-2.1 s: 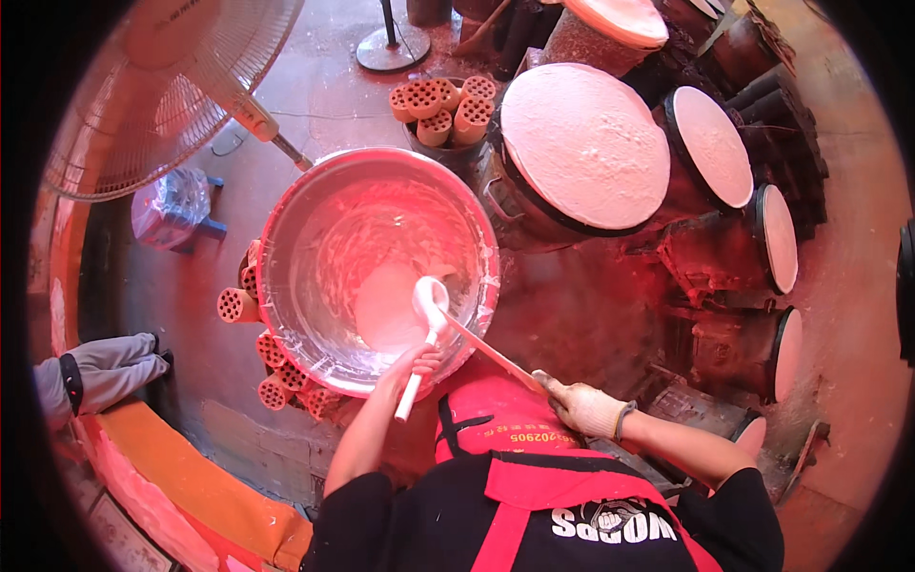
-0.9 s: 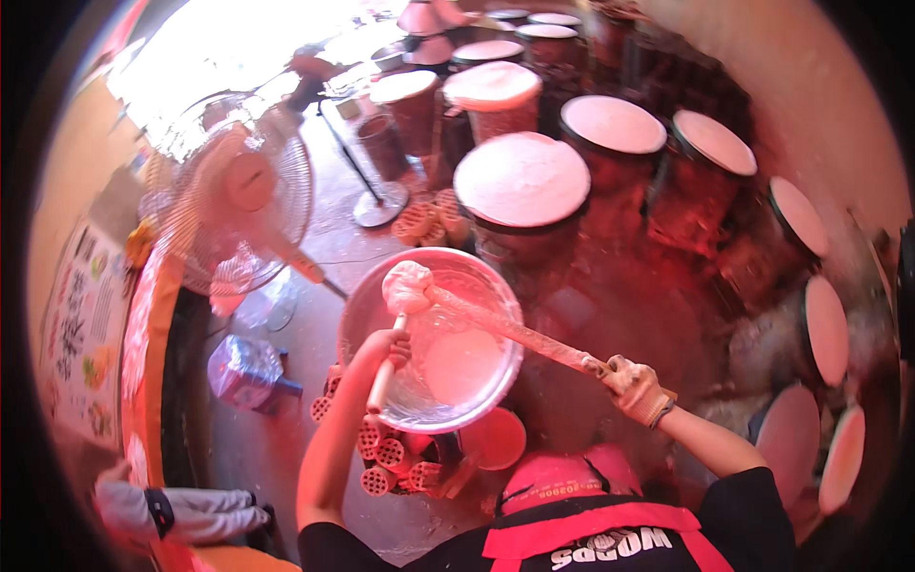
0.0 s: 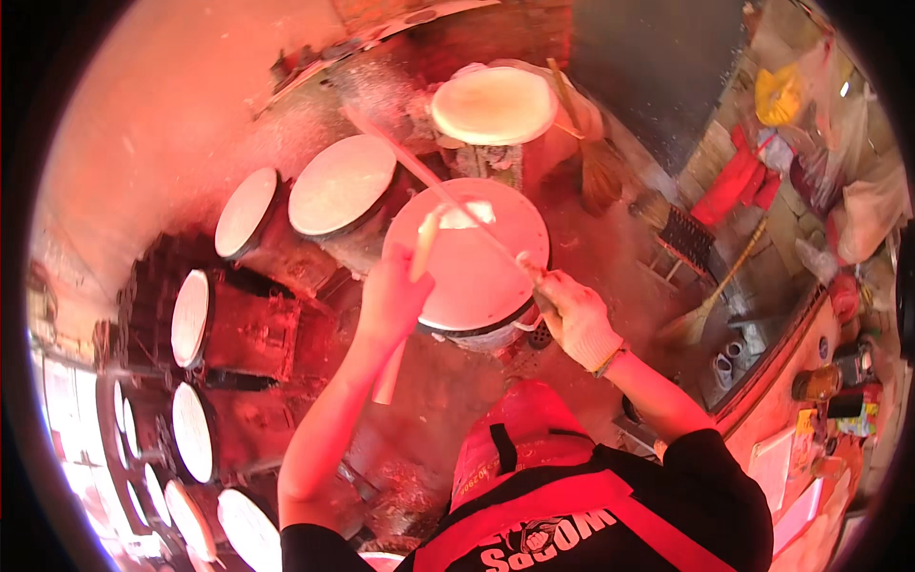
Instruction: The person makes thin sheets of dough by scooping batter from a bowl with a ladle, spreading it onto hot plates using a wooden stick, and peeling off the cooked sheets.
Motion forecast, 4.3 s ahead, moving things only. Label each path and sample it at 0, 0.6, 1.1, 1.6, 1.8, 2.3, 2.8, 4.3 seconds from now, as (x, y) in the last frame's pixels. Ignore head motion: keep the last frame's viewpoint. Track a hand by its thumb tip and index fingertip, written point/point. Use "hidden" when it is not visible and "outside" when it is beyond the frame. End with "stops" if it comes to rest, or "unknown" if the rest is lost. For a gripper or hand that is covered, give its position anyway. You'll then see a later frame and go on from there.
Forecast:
ladle with wooden handle: (415, 279) (464, 222) (363, 288) (324, 362) (328, 367) (344, 370) (357, 383) (352, 388)
flat wooden spreading stick: (457, 204) (532, 257) (499, 286) (505, 290) (488, 268) (516, 260) (530, 262) (484, 296)
left hand: (423, 273)/(415, 262) (471, 224)/(470, 226) (372, 303)/(379, 305) (342, 373)/(348, 381) (348, 378)/(355, 382) (367, 382)/(361, 396) (376, 383)/(389, 387) (371, 393)/(381, 391)
right hand: (545, 296)/(532, 266) (526, 314)/(536, 294) (490, 310)/(496, 298) (493, 314)/(500, 301) (484, 284)/(489, 271) (522, 285)/(521, 278) (532, 275)/(526, 269) (537, 324)/(530, 314)

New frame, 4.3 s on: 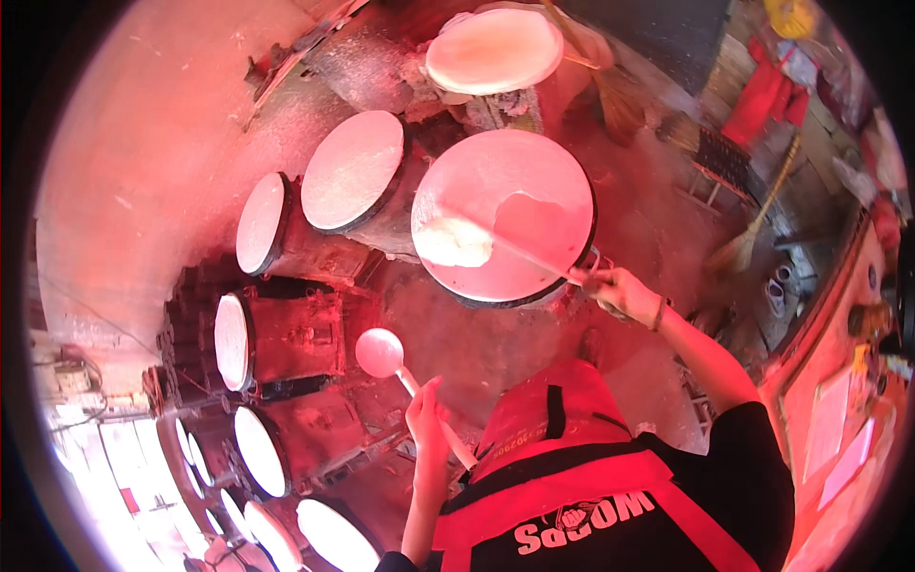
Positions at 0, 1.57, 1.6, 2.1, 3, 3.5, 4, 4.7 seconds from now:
ladle with wooden handle: (409, 385) (368, 429) (365, 430) (392, 409) (425, 378) (426, 371) (449, 349) (441, 320)
flat wooden spreading stick: (532, 259) (443, 290) (450, 294) (484, 300) (505, 245) (579, 256) (539, 261) (576, 251)
left hand: (430, 386)/(439, 381) (384, 438)/(387, 452) (383, 438)/(386, 452) (397, 417)/(415, 429) (433, 389)/(432, 381) (434, 380)/(443, 381) (456, 357)/(457, 364) (443, 320)/(449, 320)
right hand: (593, 282)/(584, 271) (445, 310)/(447, 295) (452, 317)/(453, 300) (507, 335)/(503, 319) (545, 274)/(544, 262) (573, 286)/(573, 274) (564, 302)/(559, 287) (584, 279)/(575, 280)

